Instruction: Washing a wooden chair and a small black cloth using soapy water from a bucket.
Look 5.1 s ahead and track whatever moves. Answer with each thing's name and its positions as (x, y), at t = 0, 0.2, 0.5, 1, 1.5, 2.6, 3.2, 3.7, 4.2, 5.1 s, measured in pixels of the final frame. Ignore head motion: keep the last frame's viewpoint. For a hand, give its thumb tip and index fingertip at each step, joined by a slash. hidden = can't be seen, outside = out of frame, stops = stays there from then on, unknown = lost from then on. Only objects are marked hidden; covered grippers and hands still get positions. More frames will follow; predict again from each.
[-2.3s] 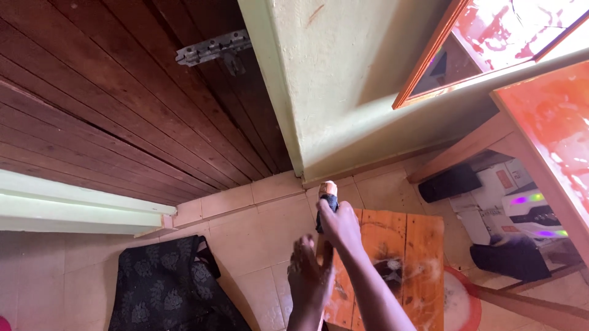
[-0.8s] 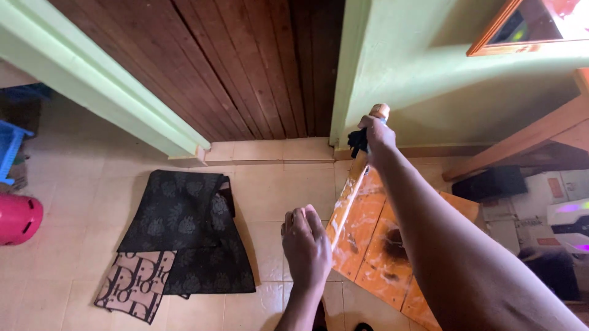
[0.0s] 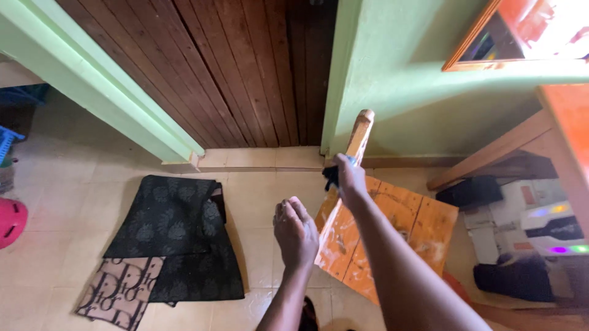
small black cloth: (333, 175) (326, 190) (320, 205) (328, 218) (329, 220) (293, 245) (372, 214) (462, 233) (493, 269) outside
left hand: (298, 205)/(296, 207) (299, 205)/(293, 200) (297, 197)/(301, 202) (300, 199)/(312, 210) (292, 199)/(317, 214) (270, 211)/(299, 212) (354, 200)/(361, 206) (441, 217)/(446, 226) (485, 242)/(484, 250) (489, 300)/(487, 311)
right hand: (337, 161)/(336, 165) (329, 176)/(327, 181) (324, 190)/(322, 197) (309, 215)/(302, 223) (314, 210)/(300, 221) (284, 225)/(283, 233) (383, 197)/(362, 198) (460, 233)/(454, 230) (488, 280)/(490, 274) outside

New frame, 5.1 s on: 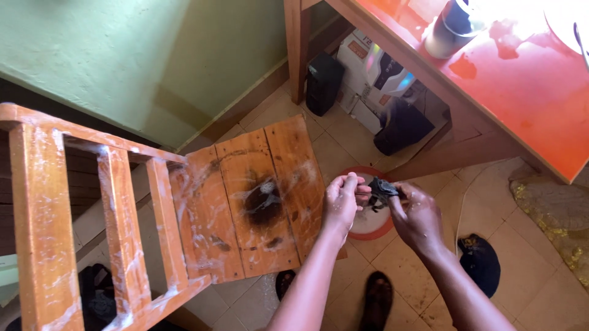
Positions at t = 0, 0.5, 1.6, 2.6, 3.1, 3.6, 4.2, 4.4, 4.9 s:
small black cloth: (380, 191) (393, 189) (355, 175) (348, 187) (351, 193) (375, 186) (390, 191) (397, 190) (397, 187)
left hand: (352, 173)/(362, 182) (367, 165)/(376, 170) (345, 179)/(346, 182) (344, 188)/(342, 190) (340, 186)/(344, 187) (354, 178)/(364, 181) (381, 199)/(388, 208) (394, 202)/(407, 215) (386, 195)/(388, 186)
right hand: (391, 193)/(390, 184) (405, 191)/(403, 186) (362, 176)/(363, 171) (348, 189)/(348, 191) (346, 188)/(347, 195) (378, 172)/(376, 183) (383, 176)/(377, 181) (391, 166)/(377, 170) (401, 173)/(394, 179)

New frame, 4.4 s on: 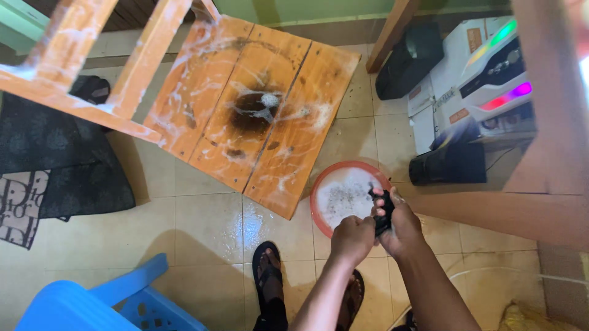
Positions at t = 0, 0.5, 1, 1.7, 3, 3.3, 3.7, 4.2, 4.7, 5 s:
small black cloth: (382, 212) (385, 206) (399, 201) (416, 205) (410, 195) (424, 215) (415, 221) (417, 203) (420, 147) (348, 114)
left hand: (371, 218)/(372, 240) (369, 204)/(377, 198) (408, 206)/(394, 192) (405, 194)/(406, 205) (400, 209)/(409, 210) (428, 226)/(425, 236) (422, 241)/(425, 245) (396, 205)/(406, 191) (392, 173)/(382, 170) (340, 115)/(331, 118)
right hand: (395, 188)/(380, 182) (400, 199)/(388, 199) (412, 219)/(417, 204) (413, 220)/(423, 164) (439, 205)/(415, 197) (437, 228)/(425, 186) (422, 217)/(428, 214) (426, 182)/(416, 208) (400, 136)/(427, 138) (371, 113)/(348, 131)

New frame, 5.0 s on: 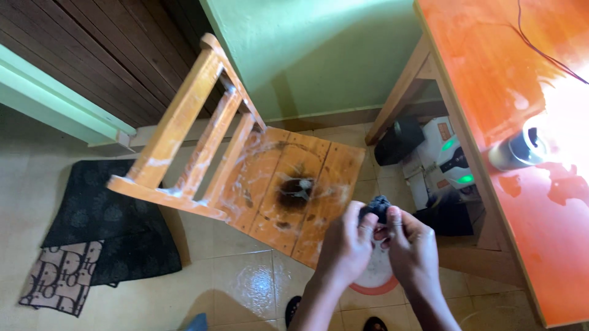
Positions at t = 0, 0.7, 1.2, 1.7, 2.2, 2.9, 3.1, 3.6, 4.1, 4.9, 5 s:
small black cloth: (376, 211) (315, 197) (288, 153) (308, 187) (295, 181) (290, 177) (290, 180) (298, 181) (297, 171) (305, 167) (303, 167)
left hand: (374, 215)/(367, 214) (274, 175)/(285, 175) (293, 141)/(293, 146) (298, 182)/(300, 190) (274, 169)/(266, 164) (284, 158)/(281, 144) (283, 154)/(278, 140) (292, 152)/(294, 142) (293, 157)/(297, 144) (299, 161)/(297, 146) (303, 164)/(299, 147)
right hand: (391, 209)/(376, 218) (342, 186)/(330, 191) (341, 174)/(341, 174) (337, 160)/(317, 173) (343, 178)/(344, 178) (309, 183)/(303, 179) (309, 181)/(312, 177) (324, 167)/(323, 175) (325, 153)/(292, 170) (321, 161)/(306, 151) (312, 154)/(301, 148)

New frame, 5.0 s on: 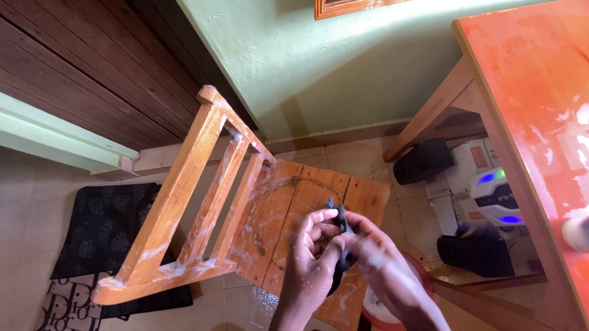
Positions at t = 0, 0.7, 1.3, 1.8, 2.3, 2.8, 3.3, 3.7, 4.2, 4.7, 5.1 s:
small black cloth: (342, 243) (295, 240) (262, 196) (237, 160) (252, 147) (251, 156) (238, 144) (251, 147) (244, 148) (248, 152) (248, 156)
left hand: (343, 239)/(334, 213) (290, 224)/(291, 211) (172, 125)/(180, 122) (212, 147)/(221, 153) (226, 139)/(232, 138) (230, 148)/(230, 145) (229, 151)/(224, 142) (228, 155)/(229, 151) (225, 155)/(234, 156) (234, 154)/(247, 155) (238, 156)/(247, 160)
right hand: (354, 229)/(337, 213) (292, 227)/(294, 213) (271, 184)/(265, 183) (239, 147)/(226, 145) (270, 140)/(271, 139) (269, 155)/(267, 162) (239, 141)/(256, 123) (248, 142)/(246, 151) (241, 144)/(254, 157) (241, 140)/(239, 147) (255, 145)/(241, 152)

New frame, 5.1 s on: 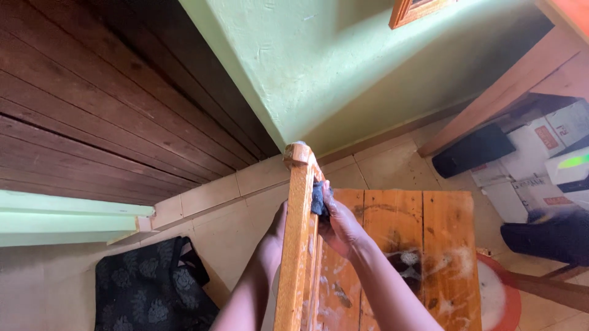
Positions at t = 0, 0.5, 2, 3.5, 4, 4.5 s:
small black cloth: (318, 200) (316, 202) (333, 205) (300, 315) (302, 323) outside
left hand: (307, 203)/(314, 203) (297, 195)/(306, 199) (326, 227)/(302, 235) (318, 223)/(294, 231) stops
right hand: (326, 187)/(305, 195) (311, 180)/(306, 185) (315, 202)/(309, 206) (285, 312)/(296, 316) outside outside

